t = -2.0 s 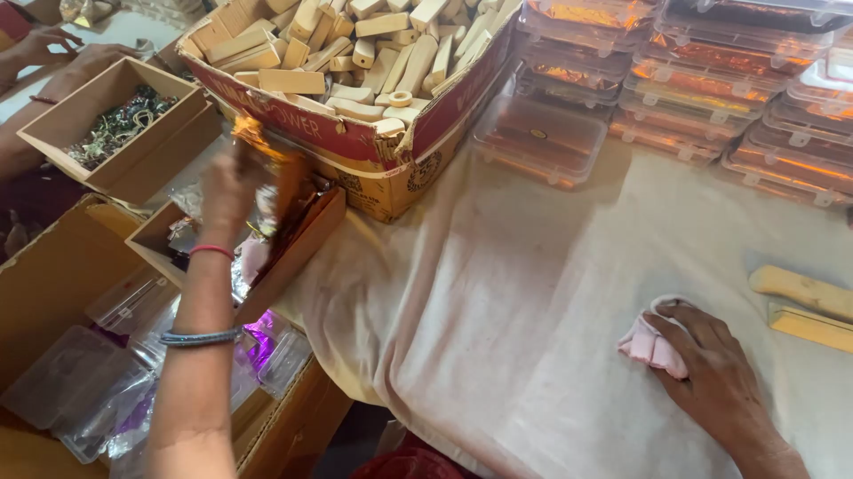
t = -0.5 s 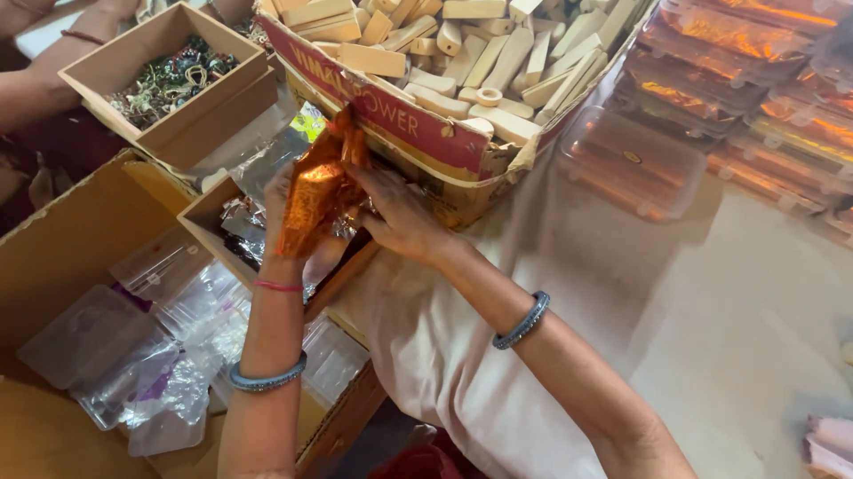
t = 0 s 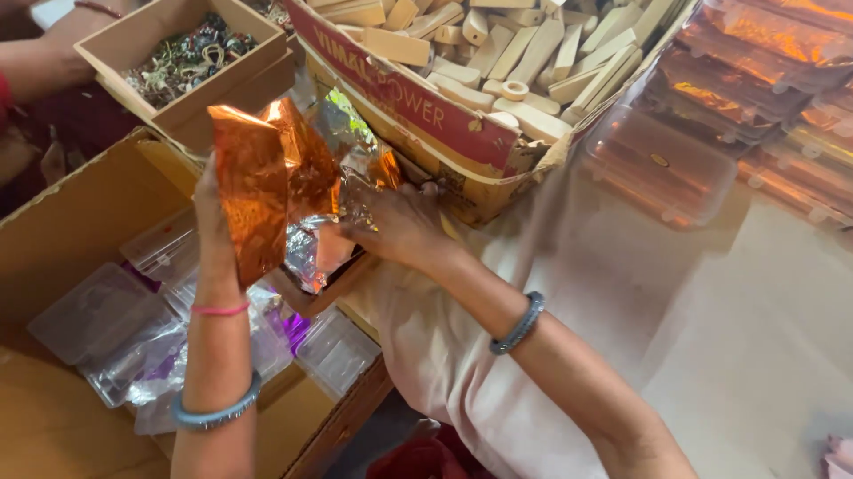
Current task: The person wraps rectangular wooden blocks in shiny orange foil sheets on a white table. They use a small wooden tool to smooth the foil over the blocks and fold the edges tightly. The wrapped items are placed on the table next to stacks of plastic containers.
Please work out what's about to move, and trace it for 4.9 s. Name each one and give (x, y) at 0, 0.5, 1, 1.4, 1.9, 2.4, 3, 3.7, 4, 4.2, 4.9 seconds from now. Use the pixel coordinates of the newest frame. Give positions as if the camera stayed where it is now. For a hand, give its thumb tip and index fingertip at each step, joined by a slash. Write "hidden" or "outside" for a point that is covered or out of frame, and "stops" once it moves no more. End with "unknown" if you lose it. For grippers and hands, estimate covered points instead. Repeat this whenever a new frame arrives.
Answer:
orange and silver foil sheet: (273, 180) (314, 179) (318, 182) (317, 176) (245, 150) (441, 239) outside (827, 457) (796, 426) (821, 441) (793, 413)
left hand: (217, 148)/(247, 142) (289, 164)/(302, 165) (302, 182)/(310, 168) (298, 185)/(310, 185) (210, 190)/(212, 168) (395, 213)/(415, 183) (840, 407)/(851, 404) outside (826, 373)/(811, 343) (833, 411)/(841, 360) (784, 393)/(788, 356)
right hand: (344, 232)/(354, 189) (331, 268)/(352, 223) (355, 209)/(378, 180) (354, 219)/(369, 179) (407, 205)/(405, 177) (727, 407)/(725, 385) outside outside (848, 460)/outside outside (792, 469)/(819, 426)

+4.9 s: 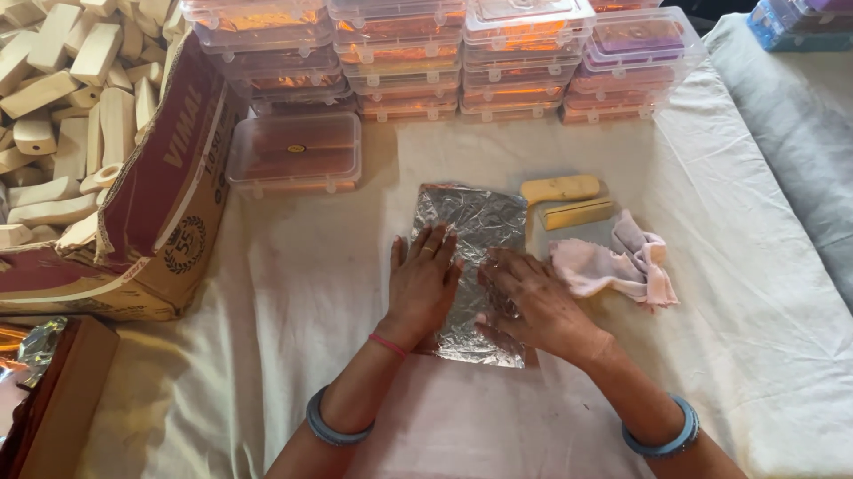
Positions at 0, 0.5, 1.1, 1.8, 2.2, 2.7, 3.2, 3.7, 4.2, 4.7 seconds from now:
orange and silver foil sheet: (469, 273) (473, 277) (471, 280) (474, 279) (473, 280) (497, 284) (502, 281) (499, 288) (494, 274) (501, 282)
flat rounded wooden block: (560, 188) (560, 188) (560, 188) (560, 188) (551, 195) (565, 165) (504, 209) (456, 243) (451, 235) (487, 227)
narrow grooved wooden tool: (578, 213) (578, 213) (578, 213) (663, 220) stops
pale pink cloth: (618, 263) (618, 263) (686, 267) stops
left hand: (460, 263)/(452, 234) (488, 290)/(485, 249) (505, 320)/(492, 258) (504, 322)/(491, 260) (505, 320)/(491, 259) (527, 328)/(513, 265) (535, 321)/(520, 258) (534, 321)/(515, 277) (537, 321)/(536, 268) (531, 323)/(527, 281)
right hand: (482, 315)/(482, 271) (505, 321)/(493, 278) (639, 230)/(649, 206) (660, 230)/(669, 203) (566, 210)/(560, 177) (575, 188)/(588, 162) (525, 229)/(525, 198) (480, 258)/(474, 225) (490, 264)/(487, 232) (514, 246)/(507, 217)

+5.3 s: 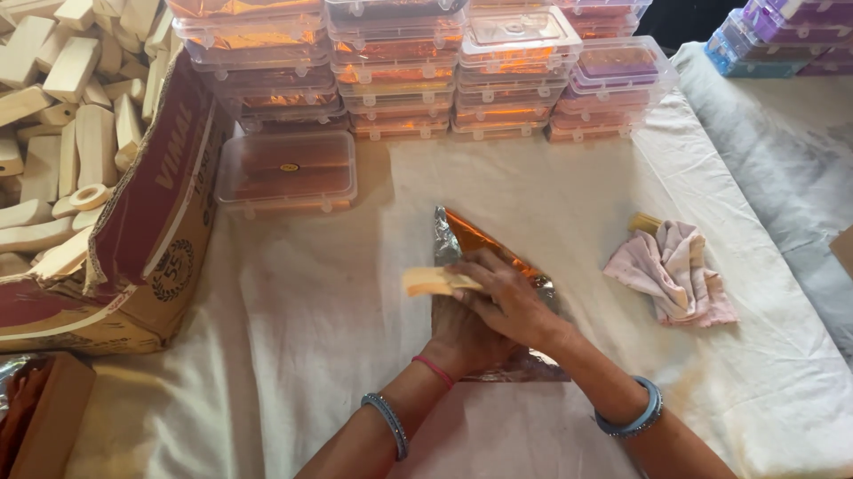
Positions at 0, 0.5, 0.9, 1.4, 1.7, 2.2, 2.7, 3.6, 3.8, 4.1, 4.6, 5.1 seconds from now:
orange and silver foil sheet: (493, 290) (494, 277) (491, 268) (491, 277) (495, 285) (496, 294) (511, 278) (511, 281) (512, 279) (509, 278) (509, 286) (514, 287)
flat rounded wooden block: (444, 281) (519, 205) (468, 267) (498, 242) (498, 244) (522, 237) (522, 237) (511, 237) stops
left hand: (523, 328)/(511, 296) (533, 329)/(527, 280) (503, 323)/(512, 305) (518, 332)/(518, 282) (539, 344)/(520, 291) (537, 348)/(522, 288) (553, 331)/(540, 273) (550, 332)/(537, 280) (550, 330)/(537, 277) (547, 329)/(536, 277) (548, 331)/(535, 277) (527, 290)/(521, 266)
right hand: (457, 295)/(449, 268) (529, 226)/(537, 200) (478, 282)/(475, 255) (516, 262)/(503, 231) (509, 262)/(498, 231) (528, 229)/(532, 208) (557, 207)/(560, 190) (516, 240)/(516, 213) (546, 210)/(555, 189) (538, 215)/(546, 196) (547, 224)/(546, 214) (553, 242)/(548, 231)

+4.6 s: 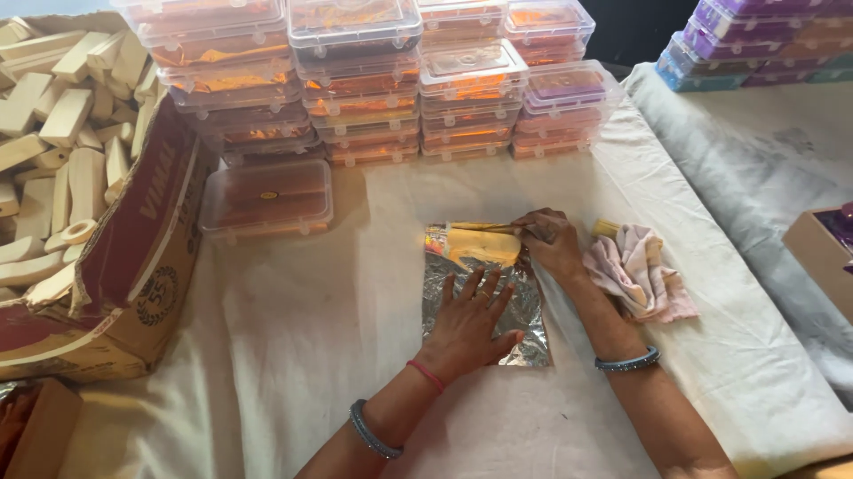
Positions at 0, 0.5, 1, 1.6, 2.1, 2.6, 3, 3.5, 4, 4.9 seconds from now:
flat rounded wooden block: (482, 246) (482, 246) (483, 260) (490, 261) (488, 262) (480, 257) (489, 256) (487, 259) hidden hidden
left hand: (522, 333)/(508, 283) (499, 294)/(493, 273) (468, 261)/(457, 210) (460, 269)/(463, 251) (463, 277)/(465, 255) (447, 244)/(434, 235) (459, 258)/(460, 234) (455, 261)/(448, 228) (449, 259)/(437, 218) (447, 258)/(443, 241)
right hand: (519, 232)/(518, 223) (525, 249)/(519, 239) (533, 253)/(522, 244) (537, 252)/(531, 246) (517, 256)/(519, 231) stops

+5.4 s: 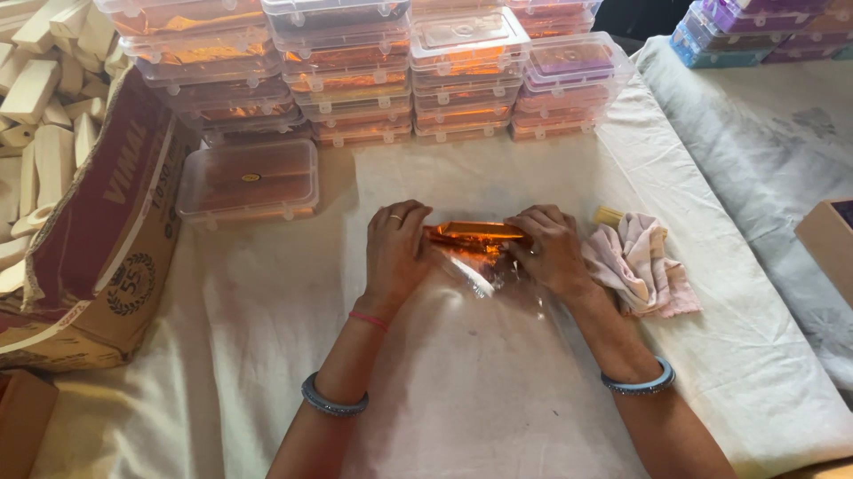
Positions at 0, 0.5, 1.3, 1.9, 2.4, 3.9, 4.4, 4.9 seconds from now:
orange and silver foil sheet: (477, 255) (482, 258) (490, 263) (480, 265) (466, 262) (457, 265) stops
left hand: (424, 236)/(428, 210) (438, 236)/(441, 216) (460, 242)/(468, 222) (457, 255)/(463, 230) (491, 332)/(486, 307) (492, 332)/(491, 303) stops
right hand: (509, 248)/(507, 221) (509, 243)/(510, 219) (513, 233)/(510, 221) (504, 251)/(504, 230) (504, 252)/(500, 217) (492, 262)/(493, 238) (487, 267)/(484, 245) (483, 276)/(484, 255)

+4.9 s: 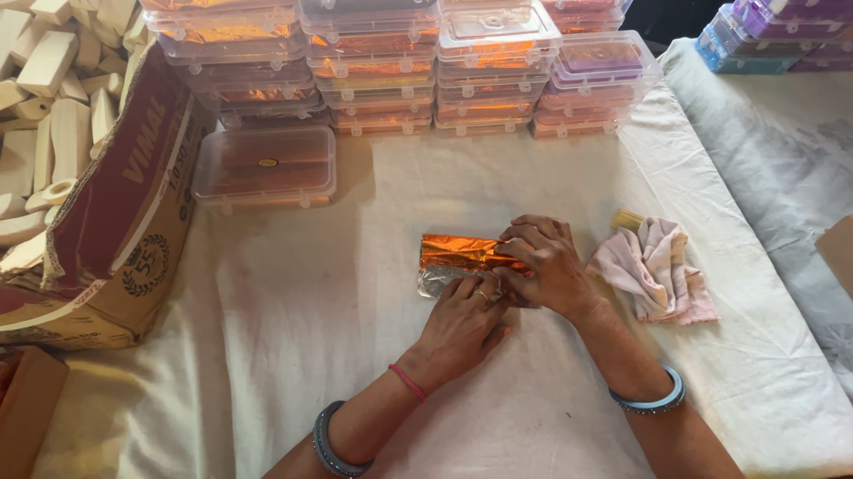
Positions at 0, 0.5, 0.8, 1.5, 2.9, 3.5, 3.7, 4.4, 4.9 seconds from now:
orange and silver foil sheet: (469, 262) (470, 264) (470, 264) (473, 265) (463, 252) (428, 188) (429, 182) (436, 183) (436, 183)
left hand: (508, 332)/(509, 297) (507, 333)/(508, 297) (511, 335)/(509, 297) (513, 346)/(512, 304) (511, 346)/(519, 328) (513, 348)/(519, 334) (513, 350)/(521, 334) (519, 351)/(523, 339) (369, 346)/(376, 323)
right hand: (500, 271)/(502, 250) (502, 266)/(502, 241) (501, 265)/(499, 236) (502, 272)/(504, 250) (489, 266)/(485, 239) (453, 200)/(450, 177) (451, 196)/(450, 167) (619, 235)/(636, 215) (569, 229)/(572, 209)

